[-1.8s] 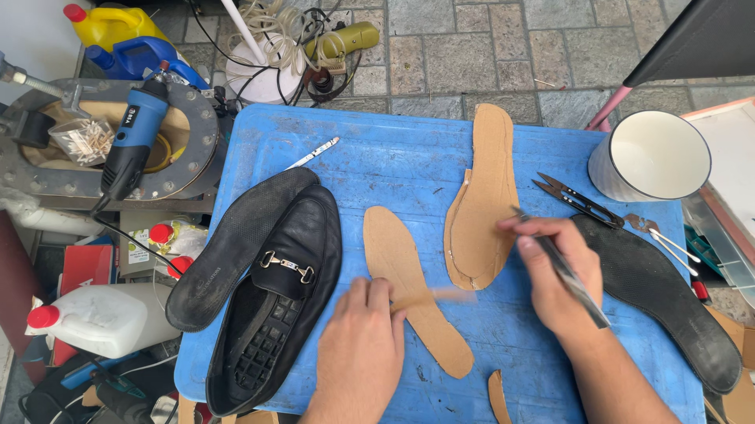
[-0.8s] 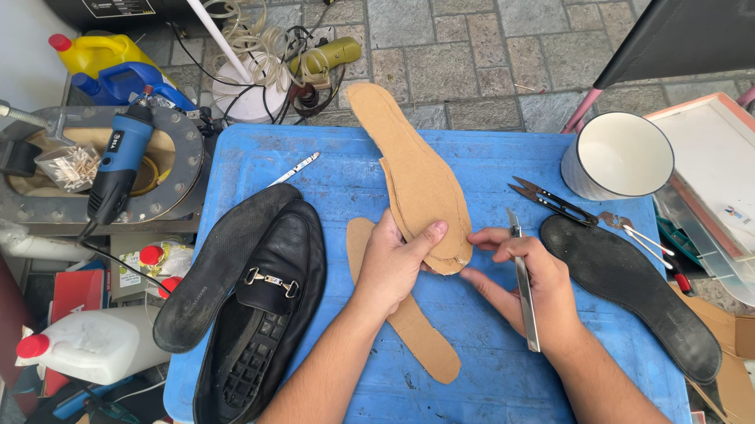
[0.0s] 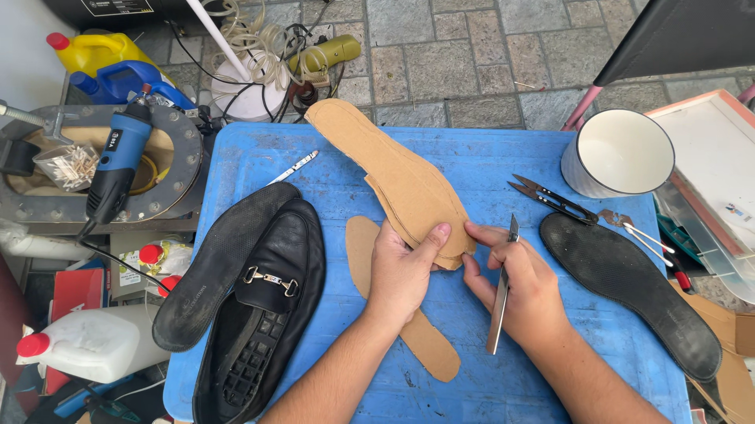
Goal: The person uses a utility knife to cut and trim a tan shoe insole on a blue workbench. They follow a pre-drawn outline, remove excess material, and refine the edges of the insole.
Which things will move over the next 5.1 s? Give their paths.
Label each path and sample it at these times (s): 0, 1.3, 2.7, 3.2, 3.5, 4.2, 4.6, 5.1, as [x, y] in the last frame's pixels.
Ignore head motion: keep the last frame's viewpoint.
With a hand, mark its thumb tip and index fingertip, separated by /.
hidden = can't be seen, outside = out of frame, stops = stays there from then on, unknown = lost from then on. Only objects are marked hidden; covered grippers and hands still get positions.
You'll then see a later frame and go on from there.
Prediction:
tan cardboard insole with drawn outline: [399, 179] [424, 230] [419, 260] [423, 266] [426, 273] [417, 245] [426, 231] [459, 232]
metal utility knife: [503, 286] [548, 290] [556, 275] [500, 303] [498, 287] [526, 264] [522, 275] [566, 262]
long thin cardboard strip: hidden [485, 263] [503, 244] [495, 261] [491, 276] [498, 254] [643, 321] [643, 321]
left hand: [443, 225]/[434, 211] [436, 240]/[404, 209] [441, 239]/[425, 188] [443, 236]/[421, 188] [448, 243]/[426, 192] [410, 226]/[381, 172] [423, 228]/[356, 172] [450, 261]/[463, 226]
right hand: [465, 261]/[498, 263] [495, 265]/[534, 260] [511, 242]/[558, 242] [454, 280]/[498, 259] [460, 267]/[497, 265] [518, 258]/[529, 247] [488, 256]/[518, 255] [535, 230]/[509, 221]

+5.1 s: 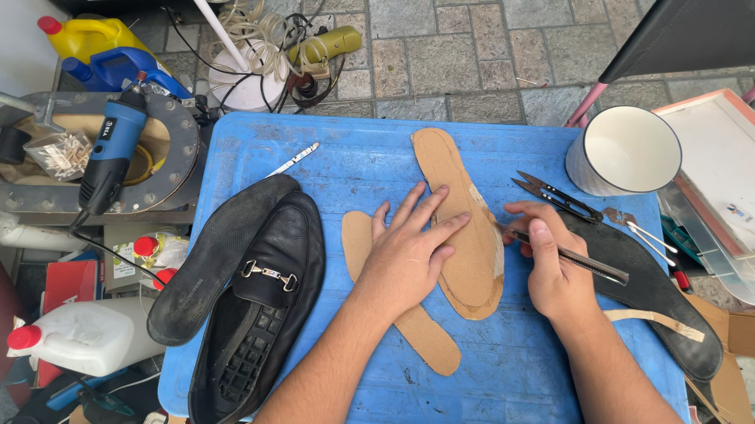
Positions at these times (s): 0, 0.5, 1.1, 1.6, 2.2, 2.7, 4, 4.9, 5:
tan cardboard insole with drawn outline: [461, 224] [449, 223] [446, 222] [444, 220] [442, 221] [441, 220] [434, 207] [434, 199] [433, 198]
metal utility knife: [569, 256] [552, 240] [528, 234] [522, 235] [516, 239] [511, 258] [510, 266] [511, 256] [511, 257]
left hand: [452, 253]/[465, 218] [461, 272]/[460, 218] [458, 274]/[458, 218] [461, 281]/[455, 214] [461, 281]/[454, 217] [460, 275]/[454, 216] [463, 267]/[455, 207] [469, 284]/[463, 215] [471, 281]/[463, 215]
right hand: [539, 222]/[512, 213] [511, 221]/[516, 218] [493, 228]/[497, 218] [490, 228]/[492, 223] [486, 230]/[491, 229] [480, 241]/[489, 242] [485, 238]/[497, 247] [490, 235]/[503, 241] [491, 236]/[503, 245]

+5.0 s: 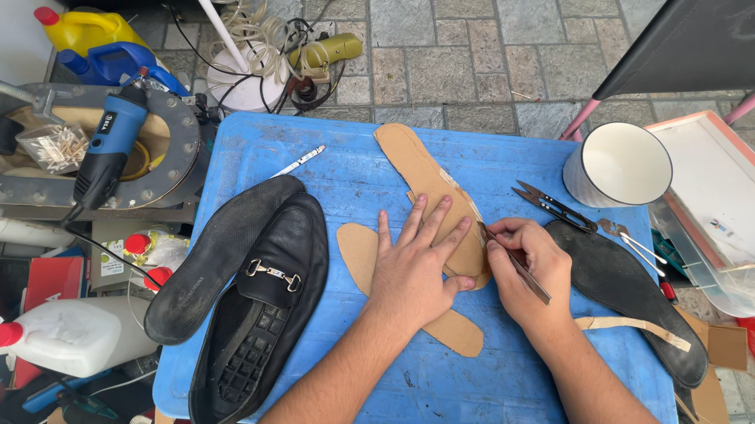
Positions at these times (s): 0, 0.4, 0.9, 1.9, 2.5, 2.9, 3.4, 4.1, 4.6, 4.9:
tan cardboard insole with drawn outline: [439, 203] [438, 203] [436, 204] [426, 202] [425, 201] [423, 196] [437, 203] [438, 188] [454, 189] [455, 175]
metal utility knife: [514, 263] [518, 275] [524, 294] [525, 305] [544, 320] [591, 276] [516, 262] [498, 269] [518, 265] [516, 264]
right hand: [495, 241]/[507, 251] [495, 252]/[507, 262] [499, 272]/[513, 281] [503, 280]/[518, 288] [517, 300]/[525, 305] [546, 279]/[519, 244] [481, 246]/[462, 237] [455, 270]/[439, 268] [476, 255]/[464, 249] [472, 259]/[464, 258]

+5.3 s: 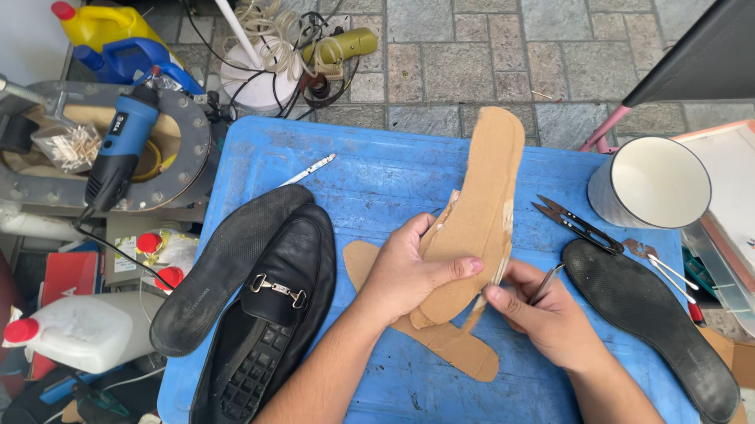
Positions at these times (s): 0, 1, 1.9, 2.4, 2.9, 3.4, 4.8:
tan cardboard insole with drawn outline: [475, 218] [492, 237] [499, 274] [473, 249] [425, 340] [427, 346] [446, 337]
metal utility knife: [541, 289] [542, 288] [629, 254] [705, 277] [558, 264] [545, 270] [538, 273]
curved cardboard strip: [478, 309] [511, 346] [595, 398] stops
left hand: [478, 263]/[461, 236] [487, 281]/[472, 263] [463, 316]/[473, 261] [380, 191]/[372, 173] [470, 284]/[465, 250] [481, 311]/[470, 267] [500, 289]/[476, 239]
right hand: [492, 291]/[476, 276] [499, 282]/[483, 281] [563, 242]/[580, 210] [682, 250]/[643, 247] [523, 253]/[516, 251] [501, 263]/[500, 255] [501, 260]/[505, 255]

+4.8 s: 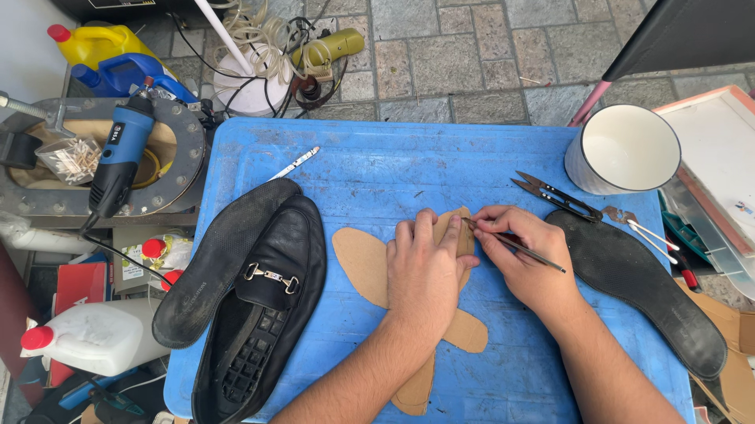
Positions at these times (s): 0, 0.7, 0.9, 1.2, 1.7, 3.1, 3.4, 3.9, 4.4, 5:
tan cardboard insole with drawn outline: [432, 312] [430, 313] [430, 313] [444, 304] [443, 303] [449, 285] [472, 292] stops
metal utility knife: [516, 245] [522, 249] [523, 254] [522, 243] [514, 256] [512, 263] [528, 252] [523, 267] [521, 301] [524, 346]
left hand: [481, 263]/[455, 217] [480, 266]/[456, 218] [482, 264]/[458, 217] [474, 266]/[462, 221] [467, 258]/[457, 221] [464, 256]/[456, 221] [472, 282]/[459, 228] [479, 283]/[462, 227] stops
right hand: [480, 235]/[483, 230] [486, 238]/[488, 236] [488, 239]/[489, 237] [486, 227]/[492, 224] [484, 233]/[494, 236] [483, 239]/[493, 243] [490, 228]/[497, 235] [494, 242]/[502, 248] [491, 268]/[504, 274] [491, 304]/[505, 309]

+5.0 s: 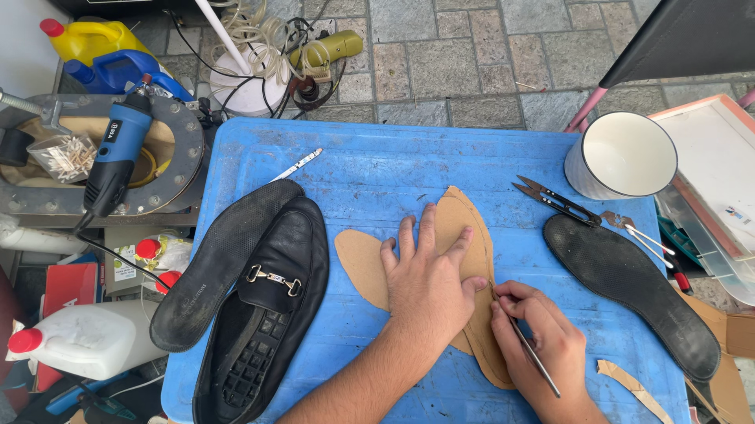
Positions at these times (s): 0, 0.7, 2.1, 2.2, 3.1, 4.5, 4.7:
tan cardboard insole with drawn outline: [477, 289] [486, 303] [442, 302] [433, 310] [442, 313] [449, 246] [477, 201]
metal utility knife: [528, 349] [613, 315] [531, 258] [525, 263] [532, 262] [539, 263] [556, 244]
narrow cardboard strip: hidden hidden [490, 292] [497, 302] [497, 286] [546, 338] [546, 338]
left hand: [483, 284]/[467, 231] [477, 275]/[454, 188] [480, 250]/[471, 239] [477, 258]/[471, 244] [480, 260]/[479, 249] [410, 191]/[404, 175] [442, 217]/[447, 210]
right hand: [496, 307]/[510, 312] [572, 290]/[551, 284] [496, 263]/[489, 271] [495, 270]/[488, 282] [503, 263]/[489, 281] [497, 268]/[488, 259] [507, 252]/[500, 248]

